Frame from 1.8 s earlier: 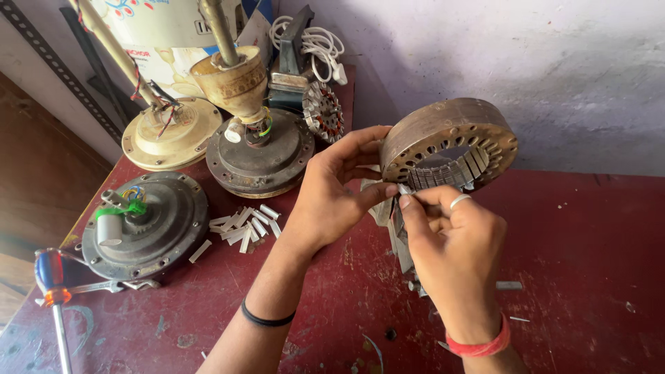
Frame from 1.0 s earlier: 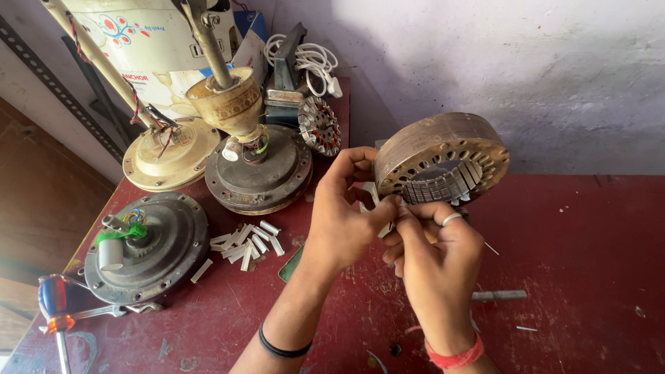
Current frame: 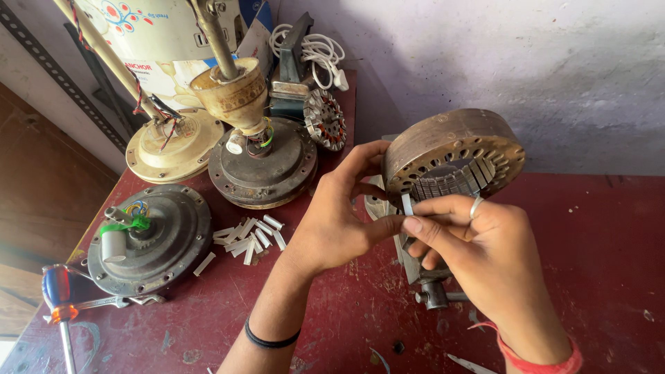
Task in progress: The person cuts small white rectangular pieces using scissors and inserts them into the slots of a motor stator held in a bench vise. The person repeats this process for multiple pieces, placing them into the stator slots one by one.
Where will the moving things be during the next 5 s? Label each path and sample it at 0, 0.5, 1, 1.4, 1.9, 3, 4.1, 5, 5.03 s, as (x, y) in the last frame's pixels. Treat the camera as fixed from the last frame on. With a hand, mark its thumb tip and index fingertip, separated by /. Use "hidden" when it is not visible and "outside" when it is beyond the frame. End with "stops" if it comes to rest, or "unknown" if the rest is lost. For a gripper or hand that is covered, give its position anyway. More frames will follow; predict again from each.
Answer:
left hand: (409, 222)/(396, 145) (412, 202)/(399, 139) (414, 201)/(398, 147) (415, 204)/(400, 140) (419, 212)/(399, 139) (431, 213)/(411, 162) (285, 238)/(280, 237) (374, 221)/(383, 193) (374, 220)/(383, 193)
right hand: (413, 222)/(409, 209) (433, 206)/(433, 194) (440, 204)/(437, 193) (455, 197)/(451, 188) (535, 183)/(573, 150) (457, 202)/(471, 154) (486, 182)/(495, 149) (423, 212)/(416, 202) (419, 211)/(412, 202)

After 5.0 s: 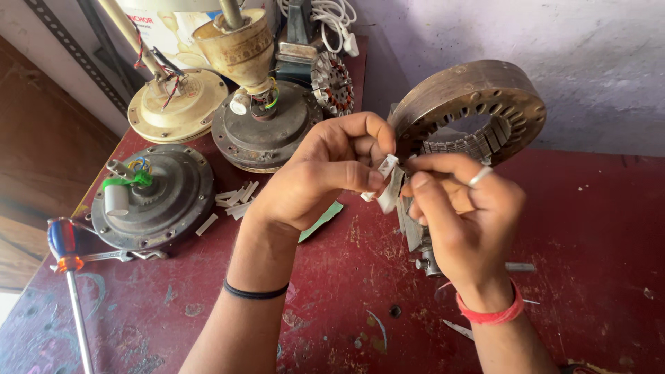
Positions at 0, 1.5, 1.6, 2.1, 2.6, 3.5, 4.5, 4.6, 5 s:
small white folded insulation piece: (383, 171) (390, 177) (394, 182) (407, 195) (403, 199) (411, 155) (420, 163) (420, 159) (396, 158)
left hand: (375, 179)/(386, 151) (390, 181)/(384, 151) (396, 185)/(388, 160) (405, 175)/(384, 159) (403, 185)/(376, 169) (406, 172)/(411, 164) (403, 183)/(409, 169) (397, 184)/(410, 165) (369, 170)/(390, 152)
right hand: (422, 173)/(414, 165) (416, 172)/(400, 161) (412, 178)/(401, 168) (417, 177)/(414, 174) (415, 185)/(408, 183) (423, 184)/(415, 168) (419, 176)/(411, 177) (418, 186)/(414, 185) (475, 326)/(482, 321)

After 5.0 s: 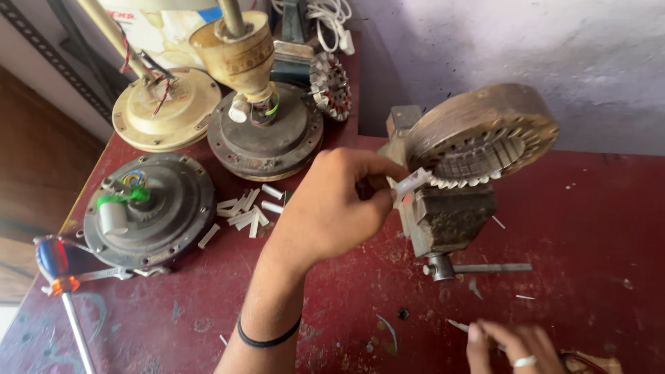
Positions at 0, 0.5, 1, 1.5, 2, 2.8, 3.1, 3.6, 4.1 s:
small white folded insulation piece: (412, 183) (381, 235) (391, 294) (397, 299) (394, 301) (387, 304) (386, 300) (389, 299) (393, 299)
red and black handled scissors: (540, 358) (557, 373) outside (550, 370) (505, 351) (498, 359) (495, 357) (492, 357) (493, 370)
left hand: (387, 195)/(405, 176) (374, 244)/(379, 233) (375, 288)/(385, 271) (387, 302)/(400, 293) (380, 302)/(394, 294) (387, 289)/(380, 276) (398, 296)/(379, 268) (399, 297)/(397, 264) (399, 298)/(387, 270)
right hand: (474, 323)/(479, 317) (481, 339)/(481, 312) (482, 342)/(478, 328) (469, 331)/(457, 312) (434, 326)/(416, 302) (428, 334)/(411, 300) (427, 334)/(411, 301) (424, 335)/(409, 302) (419, 344)/(405, 315)

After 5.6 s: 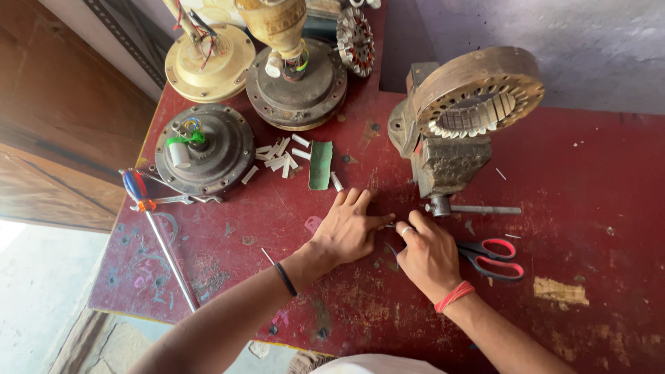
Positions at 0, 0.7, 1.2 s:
small white folded insulation piece: (389, 223) (375, 224) (360, 214)
red and black handled scissors: (460, 249) (473, 270) (456, 281)
left hand: (372, 230)/(393, 216) (371, 235)/(373, 220) (362, 237)/(368, 217)
right hand: (415, 245)/(403, 228) (414, 240)/(415, 237) (397, 243)/(397, 234)

